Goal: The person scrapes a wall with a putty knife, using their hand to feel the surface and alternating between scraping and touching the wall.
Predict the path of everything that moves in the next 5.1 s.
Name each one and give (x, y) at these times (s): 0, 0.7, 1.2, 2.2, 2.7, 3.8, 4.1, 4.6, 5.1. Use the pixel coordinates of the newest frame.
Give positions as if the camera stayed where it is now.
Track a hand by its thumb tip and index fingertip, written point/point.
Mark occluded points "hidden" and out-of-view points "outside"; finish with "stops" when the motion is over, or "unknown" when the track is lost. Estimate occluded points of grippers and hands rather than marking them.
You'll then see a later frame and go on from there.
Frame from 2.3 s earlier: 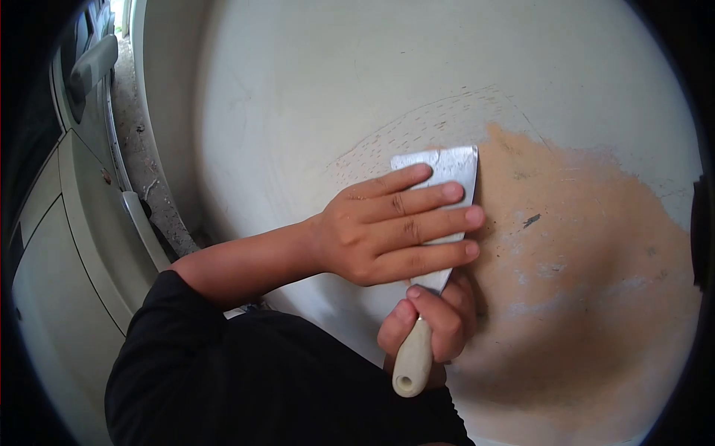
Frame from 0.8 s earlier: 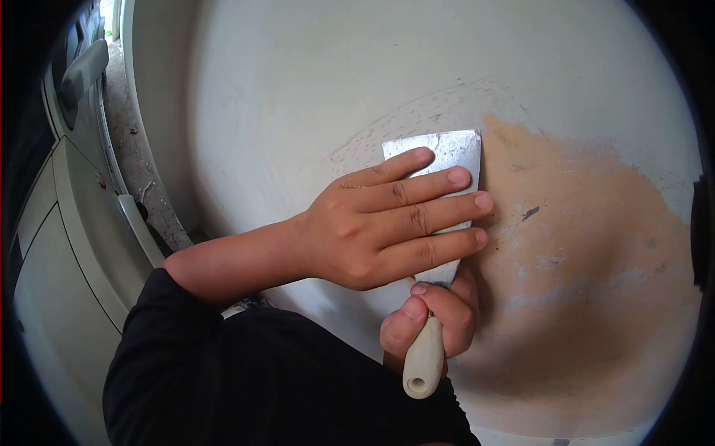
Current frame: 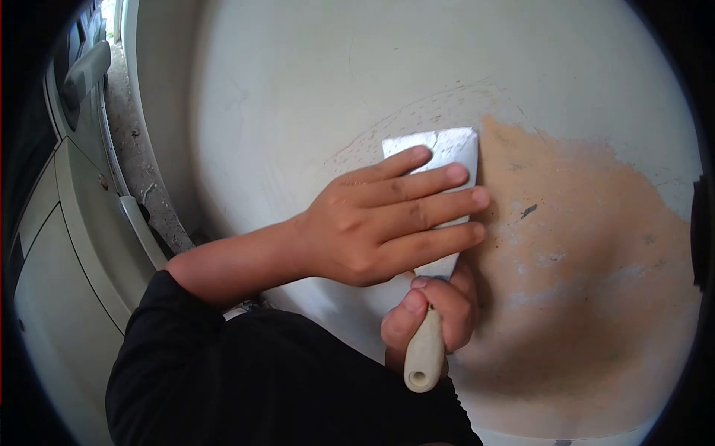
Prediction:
putty knife with cream handle: (437, 263) (420, 265) (419, 265) (427, 267) (435, 259) (435, 258) (429, 260) stops
left hand: (437, 230)/(465, 223) (427, 234)/(454, 228) (427, 239)/(452, 232) (430, 239)/(458, 234) (439, 229)/(471, 223) (435, 227)/(474, 221) (427, 232)/(467, 223) stops
right hand: (405, 290)/(417, 282) (389, 286)/(402, 278) (389, 285)/(402, 278) (396, 285)/(408, 281) (403, 279)/(415, 276) (401, 278)/(411, 276) (398, 278)/(409, 275) (397, 278)/(408, 274) (398, 286)/(412, 278)

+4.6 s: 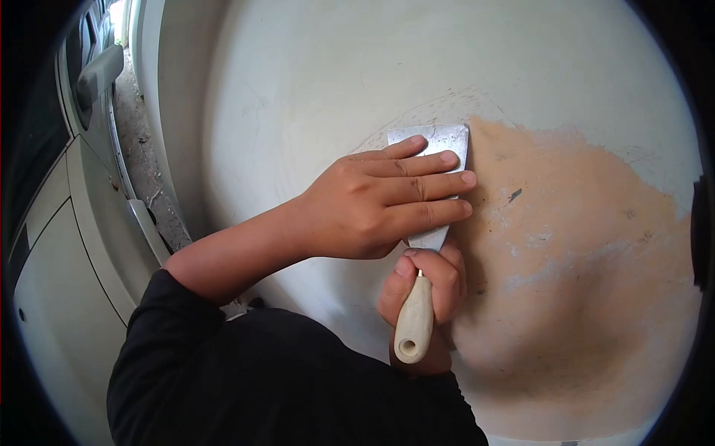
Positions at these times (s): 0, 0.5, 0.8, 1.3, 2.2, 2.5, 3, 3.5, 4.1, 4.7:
putty knife with cream handle: (427, 240) (430, 241) (430, 238) (430, 232) (411, 244) (412, 243) (418, 236) (415, 236) (419, 232) (422, 242)
left hand: (426, 217)/(461, 207) (426, 216)/(460, 208) (429, 217)/(461, 207) (426, 209)/(460, 198) (409, 220)/(440, 213) (411, 218)/(442, 210) (416, 217)/(448, 208) (414, 216)/(444, 210) (421, 209)/(453, 203) (389, 216)/(447, 223)
right hand: (401, 255)/(411, 252) (402, 262)/(414, 256) (404, 253)/(414, 250) (402, 252)/(415, 245) (384, 257)/(392, 255) (389, 255)/(398, 253) (390, 258)/(403, 252) (386, 252)/(398, 247) (388, 247)/(404, 243) (389, 332)/(413, 298)

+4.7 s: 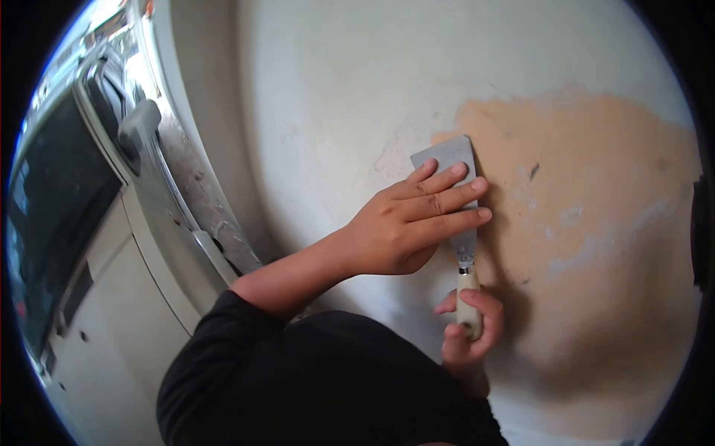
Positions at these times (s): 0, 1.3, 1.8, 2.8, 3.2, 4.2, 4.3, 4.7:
putty knife with cream handle: (463, 236) (481, 250) (479, 235) (468, 242) (462, 236) (456, 227) (462, 240) (455, 227)
left hand: (428, 215)/(482, 213) (480, 234)/(492, 173) (483, 162)/(500, 145) (460, 176)/(456, 143) (459, 168)/(461, 140) (451, 172)/(434, 136) (455, 173)/(446, 139) (456, 169)/(443, 134)
right hand: (437, 331)/(462, 294) (483, 297)/(498, 295) (481, 286)/(495, 295) (472, 298)/(502, 302) (462, 289)/(476, 286) (467, 284)/(482, 283) (467, 297)/(484, 298) (462, 287)/(482, 290)

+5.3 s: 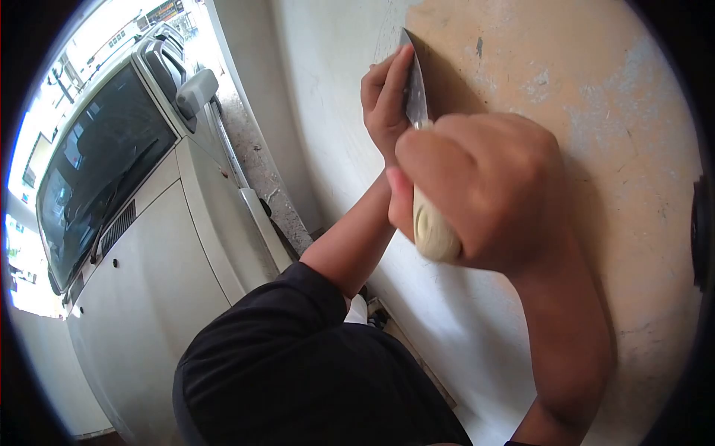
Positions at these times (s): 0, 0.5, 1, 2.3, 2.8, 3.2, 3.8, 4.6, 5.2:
putty knife with cream handle: (418, 118) (413, 119) (412, 105) (409, 114) (410, 126) (402, 119) (406, 126) (411, 134) (410, 123)
left hand: (433, 88)/(409, 48) (428, 87)/(410, 51) (422, 88)/(408, 52) (420, 79)/(406, 49) (423, 82)/(410, 52) (422, 78)/(401, 54) (424, 85)/(406, 53) (417, 81)/(407, 56) (413, 76)/(402, 47)
right hand: (414, 175)/(431, 171) (408, 169)/(435, 176) (407, 158)/(427, 160) (403, 158)/(419, 159) (401, 172)/(420, 174) (397, 171)/(410, 174) (402, 178)/(414, 173) (393, 182)/(421, 180) (407, 165)/(424, 169)

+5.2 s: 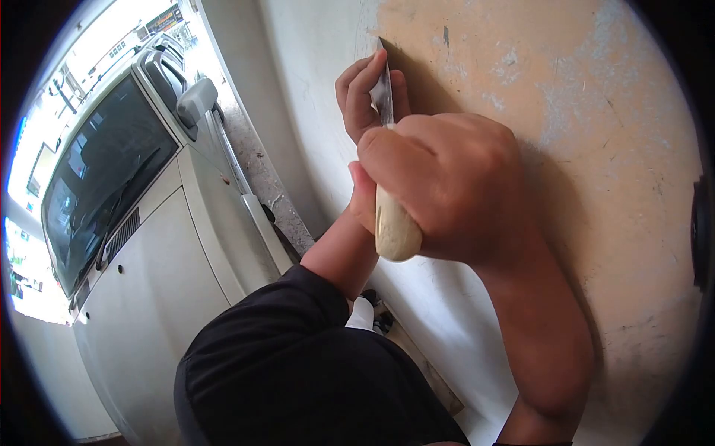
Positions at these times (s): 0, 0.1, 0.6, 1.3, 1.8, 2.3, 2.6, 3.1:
putty knife with cream handle: (387, 118) (380, 106) (380, 104) (383, 120) (384, 121) (377, 99) (396, 132) (418, 129)
left hand: (393, 73)/(377, 45) (393, 78)/(382, 52) (391, 74)/(372, 47) (396, 81)/(388, 52) (394, 79)/(384, 49) (389, 70)/(375, 46) (412, 80)/(392, 57) (434, 96)/(410, 64)
right hand: (380, 158)/(396, 161) (378, 159)/(394, 159) (372, 159)/(391, 157) (378, 165)/(380, 159) (378, 162)/(397, 162) (376, 153)/(388, 145) (383, 178)/(394, 174) (411, 187)/(396, 158)

